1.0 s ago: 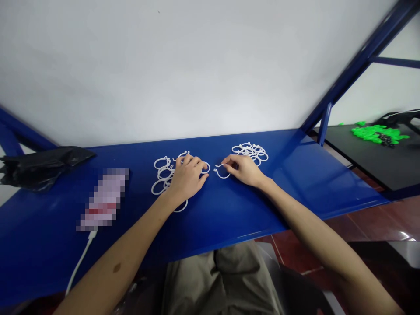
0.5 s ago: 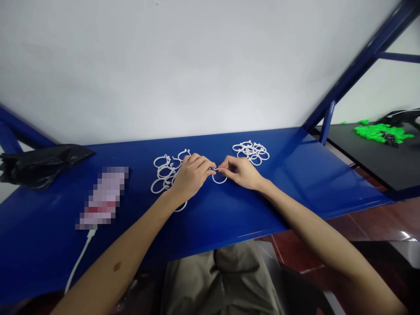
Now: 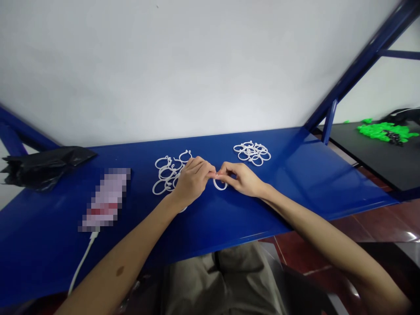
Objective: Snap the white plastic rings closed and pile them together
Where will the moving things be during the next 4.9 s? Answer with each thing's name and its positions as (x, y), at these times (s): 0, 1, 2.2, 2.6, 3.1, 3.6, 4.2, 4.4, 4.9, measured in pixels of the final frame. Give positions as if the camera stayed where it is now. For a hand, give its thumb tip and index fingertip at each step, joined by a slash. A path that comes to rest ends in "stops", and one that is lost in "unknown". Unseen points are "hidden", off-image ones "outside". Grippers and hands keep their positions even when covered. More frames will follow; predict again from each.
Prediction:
white plastic ring: (220, 182) (251, 154) hidden hidden hidden hidden hidden hidden hidden
white plastic ring: hidden (204, 168) (221, 179) (220, 182) (248, 152) hidden hidden hidden hidden
white plastic ring: (186, 157) (186, 157) (186, 157) (186, 157) (188, 159) (201, 171) (213, 171) (219, 168) (219, 183)
left hand: (215, 170)/(212, 176) (207, 171)/(206, 172) (214, 169)/(217, 170) (212, 167)/(213, 168) (199, 165)/(198, 162) (200, 164)/(205, 160) (214, 169)/(215, 162) (214, 168)/(216, 162) (213, 171)/(214, 178)
right hand: (216, 177)/(221, 180) (249, 153)/(246, 153) (220, 173)/(221, 176) (218, 177)/(218, 179) (242, 148)/(241, 149) (245, 148)/(244, 149) (219, 170)/(219, 169) (223, 164)/(219, 159) (220, 177)/(221, 180)

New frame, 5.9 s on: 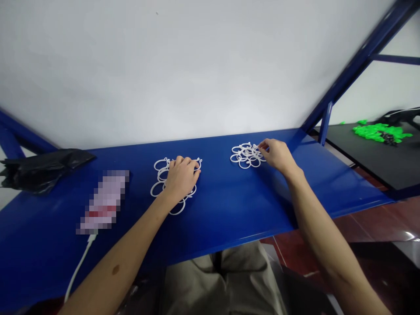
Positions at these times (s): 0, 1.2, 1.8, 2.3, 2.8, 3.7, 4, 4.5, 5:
white plastic ring: (196, 164) (215, 169) (222, 182) (240, 148) (258, 149) hidden hidden hidden hidden
white plastic ring: hidden hidden hidden hidden (190, 173) (205, 167) (211, 166) (214, 176) (216, 181)
left hand: (199, 168)/(198, 169) (217, 172)/(218, 168) (211, 170)/(215, 175) (198, 163)/(195, 161) (187, 165)/(187, 166) (200, 161)/(198, 167) (205, 162)/(203, 166) (207, 166)/(209, 171) (209, 171)/(208, 173)
right hand: (261, 148)/(258, 148) (221, 171)/(221, 173) (220, 176)/(218, 178) (240, 145)/(234, 144) (255, 145)/(254, 146) (210, 174)/(211, 173) (213, 169)/(215, 171) (213, 171)/(212, 171) (214, 175)/(212, 178)

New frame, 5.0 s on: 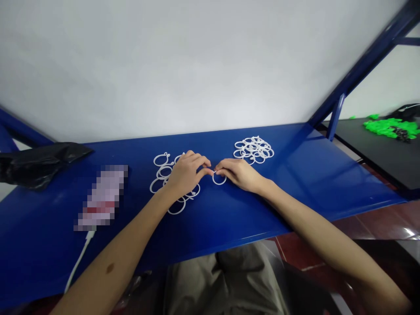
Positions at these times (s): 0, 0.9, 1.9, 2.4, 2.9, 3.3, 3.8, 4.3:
white plastic ring: (219, 178) (270, 148) hidden hidden hidden hidden hidden hidden
white plastic ring: (180, 160) (191, 160) (224, 172) (223, 176) (223, 175) (255, 147) (256, 146) hidden
white plastic ring: (161, 160) (161, 160) (161, 160) (161, 160) (161, 160) (170, 158) (182, 156) (194, 153)
left hand: (213, 167)/(210, 169) (192, 162)/(192, 167) (215, 163)/(218, 161) (214, 163)/(213, 168) (216, 163)/(213, 168) (178, 155)/(174, 153) (179, 157)/(175, 155) (195, 160)/(197, 158)
right hand: (218, 171)/(215, 175) (271, 143)/(272, 144) (222, 166)/(219, 167) (218, 170)/(219, 172) (220, 170)/(217, 171) (252, 143)/(247, 145) (253, 143)/(249, 141) (232, 155)/(227, 149)

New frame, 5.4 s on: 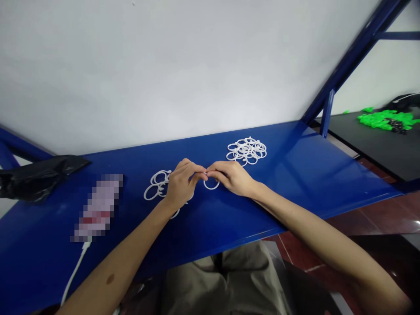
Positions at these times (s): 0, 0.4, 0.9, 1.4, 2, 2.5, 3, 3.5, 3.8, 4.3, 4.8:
white plastic ring: (211, 182) (210, 185) (249, 145) (254, 146) hidden hidden hidden hidden hidden hidden hidden
white plastic ring: hidden hidden hidden hidden (186, 178) (203, 174) (213, 169) (221, 167) (215, 175) (214, 182) (215, 172)
white plastic ring: hidden hidden hidden hidden hidden (196, 185) (206, 177) (202, 170) (204, 174) stops
left hand: (206, 171)/(205, 174) (208, 174)/(205, 174) (185, 175)/(188, 173) (181, 175)/(187, 170) (185, 169)/(185, 173) (197, 167)/(198, 166) (211, 180)/(210, 167) (202, 171)/(204, 169) (208, 173)/(210, 164) (208, 173)/(206, 177) (207, 169)/(205, 167)
right hand: (208, 173)/(205, 177) (208, 176)/(206, 181) (251, 141)/(245, 139) (253, 142)/(251, 143) (247, 139)/(245, 140) (205, 176)/(205, 176) (215, 163)/(211, 162) (221, 160)/(219, 161) (213, 168)/(215, 169) (209, 175)/(211, 178) (213, 164)/(213, 167)

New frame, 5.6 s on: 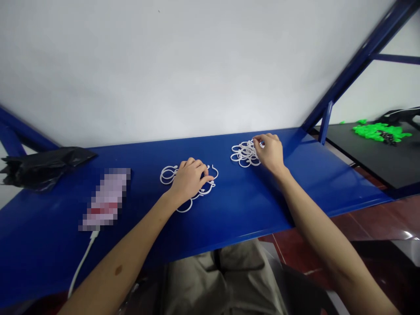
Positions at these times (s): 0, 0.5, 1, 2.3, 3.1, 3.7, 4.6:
white plastic ring: (212, 173) (218, 172) (219, 174) (264, 151) hidden hidden hidden
white plastic ring: (205, 188) (205, 188) (205, 188) (209, 180) (221, 175) (220, 177) (248, 148)
left hand: (213, 175)/(205, 177) (219, 174)/(213, 172) (215, 166)/(211, 170) (208, 172)/(206, 175) (215, 169)/(210, 173) (214, 169)/(210, 174) (201, 169)/(200, 171)
right hand: (256, 140)/(252, 140) (219, 167)/(217, 171) (219, 167)/(214, 167) (265, 150)/(266, 151) (219, 170)/(214, 172) (218, 170)/(211, 173) (246, 142)/(245, 144)

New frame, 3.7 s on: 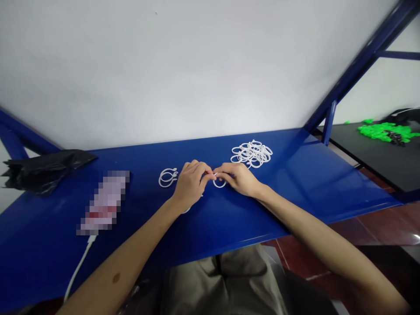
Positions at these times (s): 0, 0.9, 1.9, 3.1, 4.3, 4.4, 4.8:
white plastic ring: (219, 180) (249, 150) hidden hidden hidden hidden hidden
white plastic ring: hidden (198, 178) (213, 174) (252, 147) (259, 144) hidden hidden
white plastic ring: hidden (193, 193) (193, 193) (193, 193) (209, 182) (210, 180) (211, 176)
white plastic ring: (182, 207) (182, 207) (182, 207) (182, 207) (203, 196) (205, 194) (208, 187)
left hand: (213, 172)/(209, 176) (200, 171)/(200, 173) (214, 171)/(215, 165) (193, 184)/(202, 181) (207, 175)/(202, 179) (207, 173)/(201, 178) (210, 170)/(204, 174)
right hand: (217, 173)/(210, 175) (247, 144)/(246, 146) (219, 171)/(216, 175) (249, 143)/(249, 144) (255, 137)/(254, 137) (253, 137)/(251, 138) (216, 174)/(212, 176)

